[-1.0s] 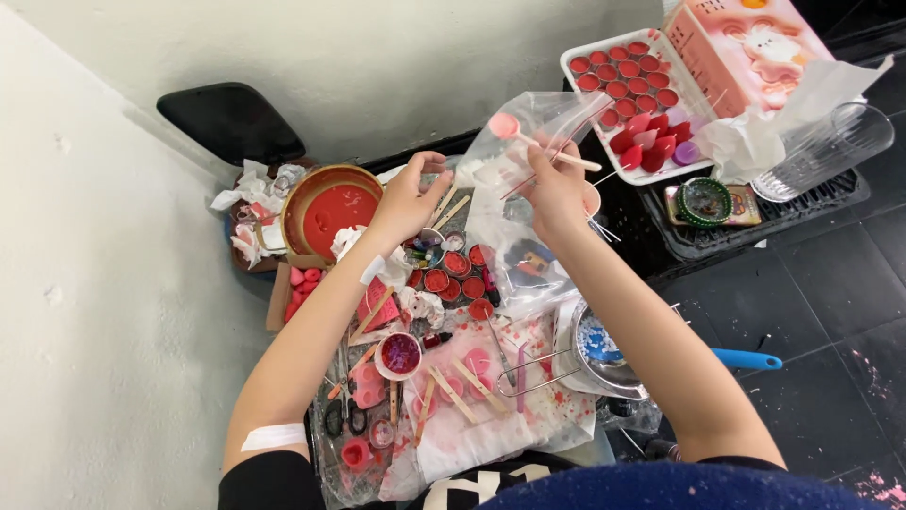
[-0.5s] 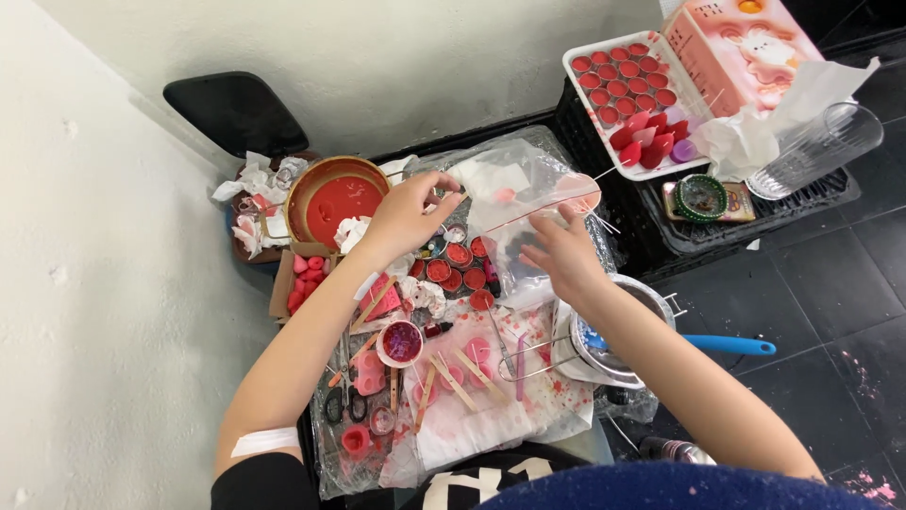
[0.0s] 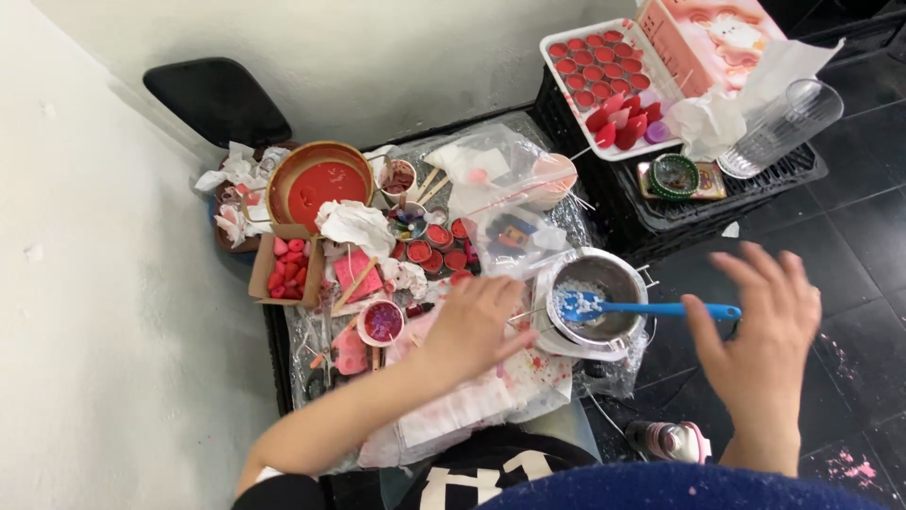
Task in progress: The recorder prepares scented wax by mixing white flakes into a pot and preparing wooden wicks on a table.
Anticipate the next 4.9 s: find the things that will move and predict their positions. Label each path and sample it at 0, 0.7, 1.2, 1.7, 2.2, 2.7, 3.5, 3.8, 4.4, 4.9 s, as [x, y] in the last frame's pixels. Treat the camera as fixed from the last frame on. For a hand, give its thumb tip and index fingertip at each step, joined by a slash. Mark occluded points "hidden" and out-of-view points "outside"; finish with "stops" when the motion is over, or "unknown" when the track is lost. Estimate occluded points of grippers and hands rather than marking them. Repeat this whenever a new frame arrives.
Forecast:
blue silicone spatula: [648, 309] [636, 319] [645, 322] [665, 339] [654, 350] [637, 337] [654, 331] [653, 331] [673, 336] [664, 339]
left hand: [535, 334]/[521, 287] [544, 355]/[538, 310] [543, 373]/[535, 333] [557, 388]/[542, 349] [563, 397]/[544, 356] stops
right hand: [686, 302]/[726, 257] [678, 327]/[662, 327] [682, 310]/[661, 326] [693, 317]/[667, 337] [687, 317]/[664, 342] [680, 316]/[658, 335] [679, 294]/[653, 319] [674, 294]/[654, 320] [710, 298]/[683, 326] [694, 303]/[673, 330]

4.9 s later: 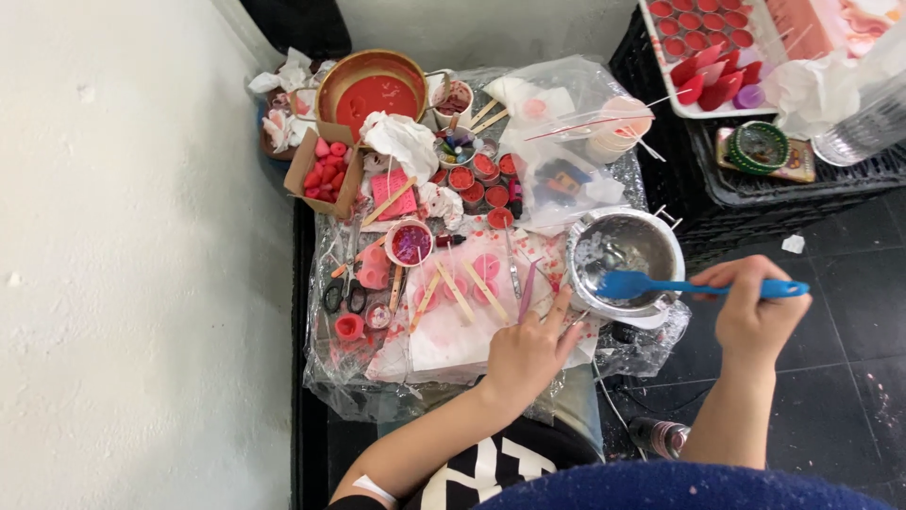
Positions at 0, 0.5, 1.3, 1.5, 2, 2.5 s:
blue silicone spatula: [701, 288] [680, 280] [669, 267] [702, 262] [714, 291] [707, 286]
left hand: [580, 330]/[564, 288] [572, 329]/[562, 287] [565, 326]/[558, 286] [565, 328]/[560, 288] [574, 329]/[565, 272] [385, 186]/[381, 172]
right hand: [743, 255]/[712, 282] [721, 248]/[699, 273] [682, 267]/[684, 258] [705, 264]/[709, 256] [728, 270]/[738, 278] [750, 300]/[837, 304]

